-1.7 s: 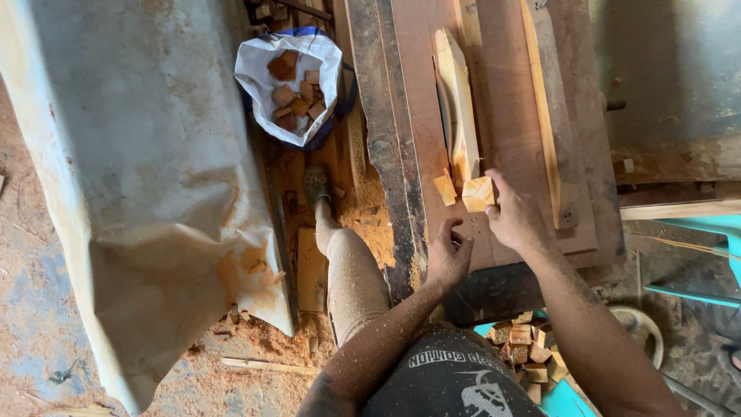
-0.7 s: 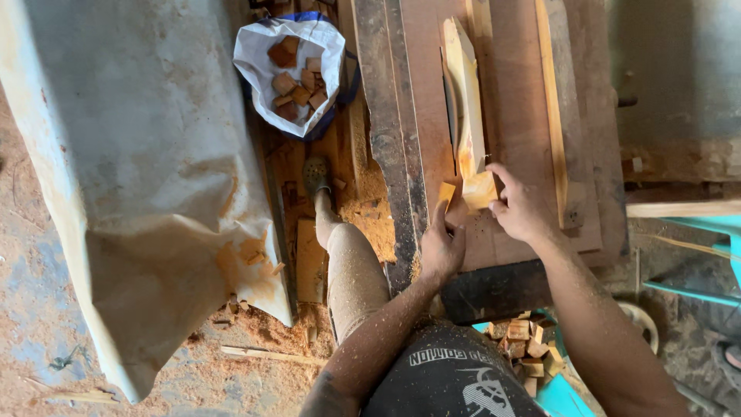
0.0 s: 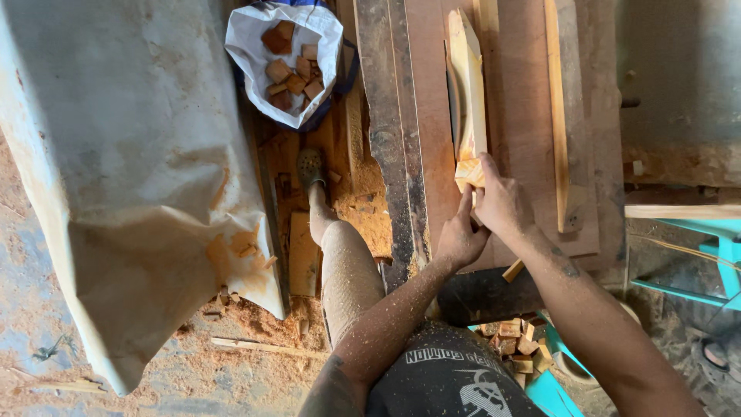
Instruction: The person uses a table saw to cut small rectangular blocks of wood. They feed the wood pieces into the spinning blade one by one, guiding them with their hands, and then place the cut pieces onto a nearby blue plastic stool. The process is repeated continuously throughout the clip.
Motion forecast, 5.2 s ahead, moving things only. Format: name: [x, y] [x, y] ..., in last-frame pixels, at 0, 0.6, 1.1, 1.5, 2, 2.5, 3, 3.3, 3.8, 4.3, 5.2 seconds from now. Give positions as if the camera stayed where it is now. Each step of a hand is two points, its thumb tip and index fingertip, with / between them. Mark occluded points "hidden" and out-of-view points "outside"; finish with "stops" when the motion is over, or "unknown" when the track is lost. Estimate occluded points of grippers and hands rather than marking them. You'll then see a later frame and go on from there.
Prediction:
pale orange wood block: [470, 174] [472, 131] [474, 228] [441, 242] hidden hidden hidden hidden hidden hidden hidden
orange wood offcut: [513, 270] [513, 270] [517, 254] [519, 242] [513, 234] [495, 278] [496, 282] [496, 283] hidden hidden hidden
triangular wood chip: hidden [441, 163] [441, 163] [441, 163] [441, 163] [441, 163] [441, 163] [444, 192] hidden hidden hidden
left hand: [488, 227]/[460, 183] [506, 278]/[501, 256] [457, 248]/[453, 236] [430, 250]/[433, 248] [421, 226]/[414, 206] [406, 210]/[403, 207] [416, 182]/[404, 179] [425, 186]/[417, 180] [433, 195]/[429, 191] [425, 231]/[421, 236] [657, 410]/[651, 416]
right hand: [478, 190]/[484, 151] [476, 143]/[482, 102] [486, 250]/[495, 212] [494, 256]/[509, 225] [489, 233]/[515, 209] [467, 269]/[483, 254] [467, 275]/[484, 261] [466, 276]/[482, 263] [424, 308]/[432, 268] [482, 322]/[489, 308] [539, 307]/[538, 316]

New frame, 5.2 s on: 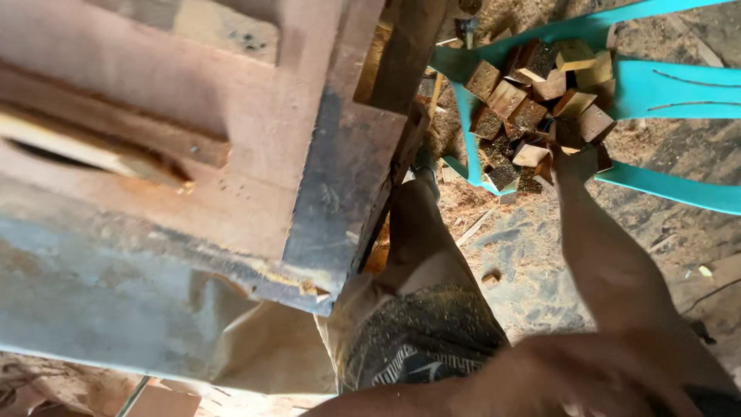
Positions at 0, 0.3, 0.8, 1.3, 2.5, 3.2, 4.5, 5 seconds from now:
reddish wood block: hidden hidden [396, 314] [254, 349] [195, 273] [183, 285] [144, 257] [121, 245]
left hand: outside [473, 321]/[460, 303] [366, 353]/[373, 316] [258, 357]/[262, 322] [273, 300]/[231, 273] [246, 309]/[233, 305] [282, 337]/[265, 301] [285, 340]/[275, 307]
right hand: [558, 126]/[575, 129] [576, 146]/[566, 147] [424, 340]/[411, 273] [273, 383]/[221, 351] [201, 297]/[151, 270] [201, 297]/[156, 261] [165, 263]/[112, 237] [141, 250]/[87, 226]

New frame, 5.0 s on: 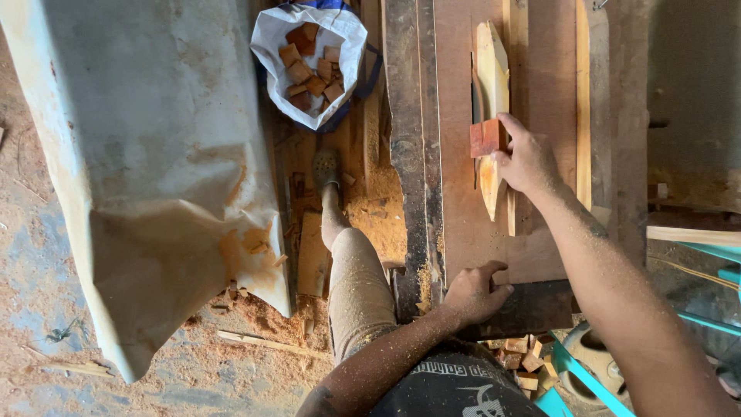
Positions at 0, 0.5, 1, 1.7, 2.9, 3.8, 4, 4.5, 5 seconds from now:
reddish wood block: [487, 138] [493, 160] [495, 222] [487, 197] [488, 150] [493, 155] [493, 206] [488, 223] [485, 187]
left hand: [508, 290]/[502, 265] [492, 260]/[488, 247] [473, 220]/[482, 211] [491, 246]/[472, 205] [491, 246]/[474, 213] [485, 267]/[481, 260] [477, 231]/[477, 230] [469, 218]/[480, 215] [497, 236]/[482, 196]
right hand: [494, 155]/[501, 114] [497, 178]/[504, 141] [520, 234]/[529, 195] [494, 215]/[499, 174] [494, 167]/[502, 128] [501, 174]/[505, 138] [497, 227]/[510, 196] [499, 244]/[504, 201] [491, 201]/[502, 165]

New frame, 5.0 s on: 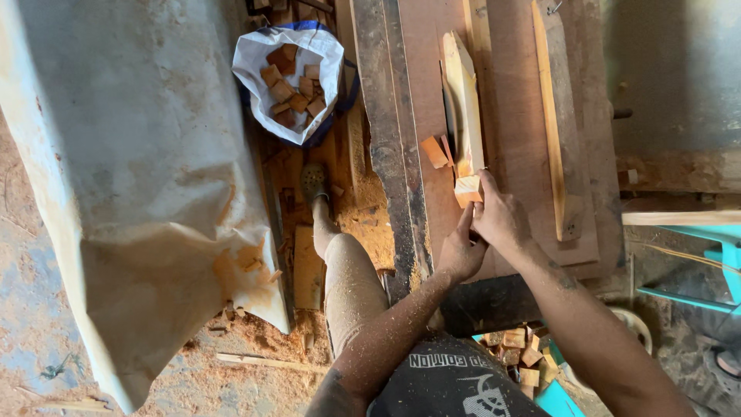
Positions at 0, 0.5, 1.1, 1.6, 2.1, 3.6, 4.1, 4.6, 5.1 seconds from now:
reddish wood block: [469, 191] [469, 157] [478, 231] [481, 246] [456, 238] [415, 221] [460, 242] [471, 189] [463, 163]
left hand: [486, 238]/[467, 200] [493, 233]/[474, 202] [477, 256]/[477, 259] [466, 243]/[474, 239] [441, 239]/[442, 235] [412, 222]/[414, 221] [444, 230]/[450, 233] [477, 239]/[467, 204] [478, 217]/[461, 177]
right hand: [476, 204]/[482, 169] [475, 165]/[484, 129] [487, 241]/[490, 208] [496, 242]/[496, 211] [485, 263]/[487, 222] [487, 282]/[489, 269] [472, 260]/[469, 217] [476, 205]/[482, 168] [469, 178]/[477, 141]

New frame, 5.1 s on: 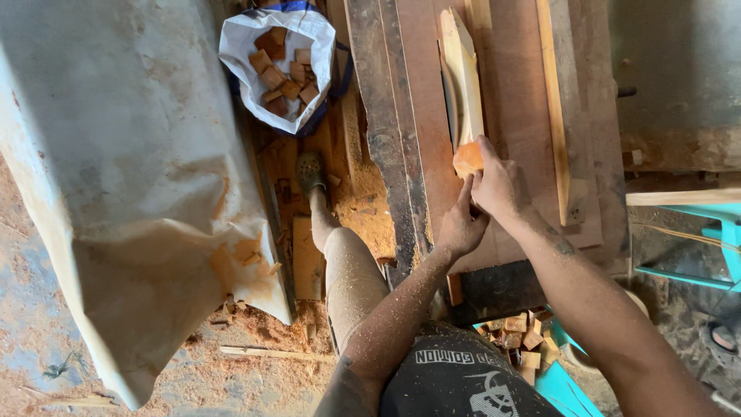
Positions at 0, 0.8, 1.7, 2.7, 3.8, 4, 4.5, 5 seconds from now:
reddish wood block: [468, 160] [491, 219] [317, 137] hidden hidden hidden hidden hidden
reddish wood offcut: [455, 290] [455, 290] [455, 290] [455, 290] [463, 266] hidden hidden hidden
left hand: [486, 215]/[467, 174] [464, 255]/[460, 246] [362, 197]/[364, 196] [395, 188]/[402, 188] [498, 283]/[496, 266] [485, 285]/[489, 275] [409, 297]/[405, 288] [377, 297]/[362, 288]
right hand: [476, 175]/[483, 135] [499, 227]/[503, 193] [512, 316]/[513, 291] [516, 334]/[519, 316] [503, 325]/[504, 317] [506, 334]/[504, 334] [539, 336]/[528, 334] [537, 338]/[534, 335]

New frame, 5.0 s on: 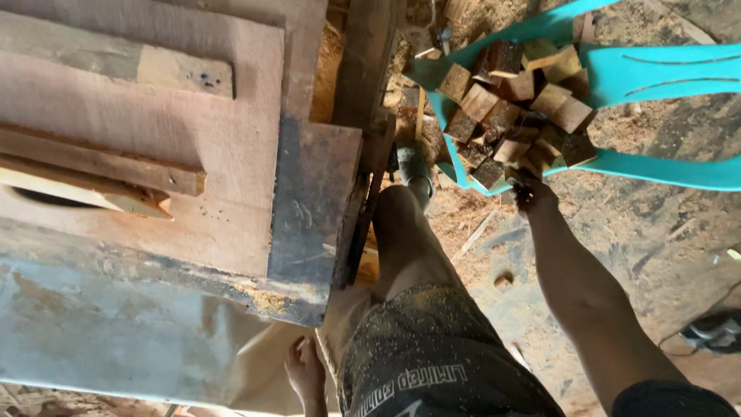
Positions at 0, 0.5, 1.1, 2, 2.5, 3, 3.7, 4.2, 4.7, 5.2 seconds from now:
dusty brown wood block: hidden [392, 296] [198, 410] [143, 338] [103, 326] [45, 313] [185, 353] [157, 336] [125, 331] [81, 293]
left hand: [309, 340]/[301, 339] [327, 386]/[326, 358] [207, 408]/[222, 397] [214, 360]/[167, 337] [226, 374]/[202, 338] [234, 389]/[232, 356] [187, 358]/[180, 330] [218, 353]/[182, 333] [186, 356]/[149, 336] [238, 382]/[233, 353]
right hand: [527, 171]/[526, 167] [411, 306]/[416, 275] outside/[163, 406] [150, 357]/[101, 335] [122, 331]/[70, 314] [70, 319]/[16, 308] [194, 371]/[152, 340] [164, 354]/[116, 331] [140, 337]/[86, 321] [95, 299]/[50, 279]

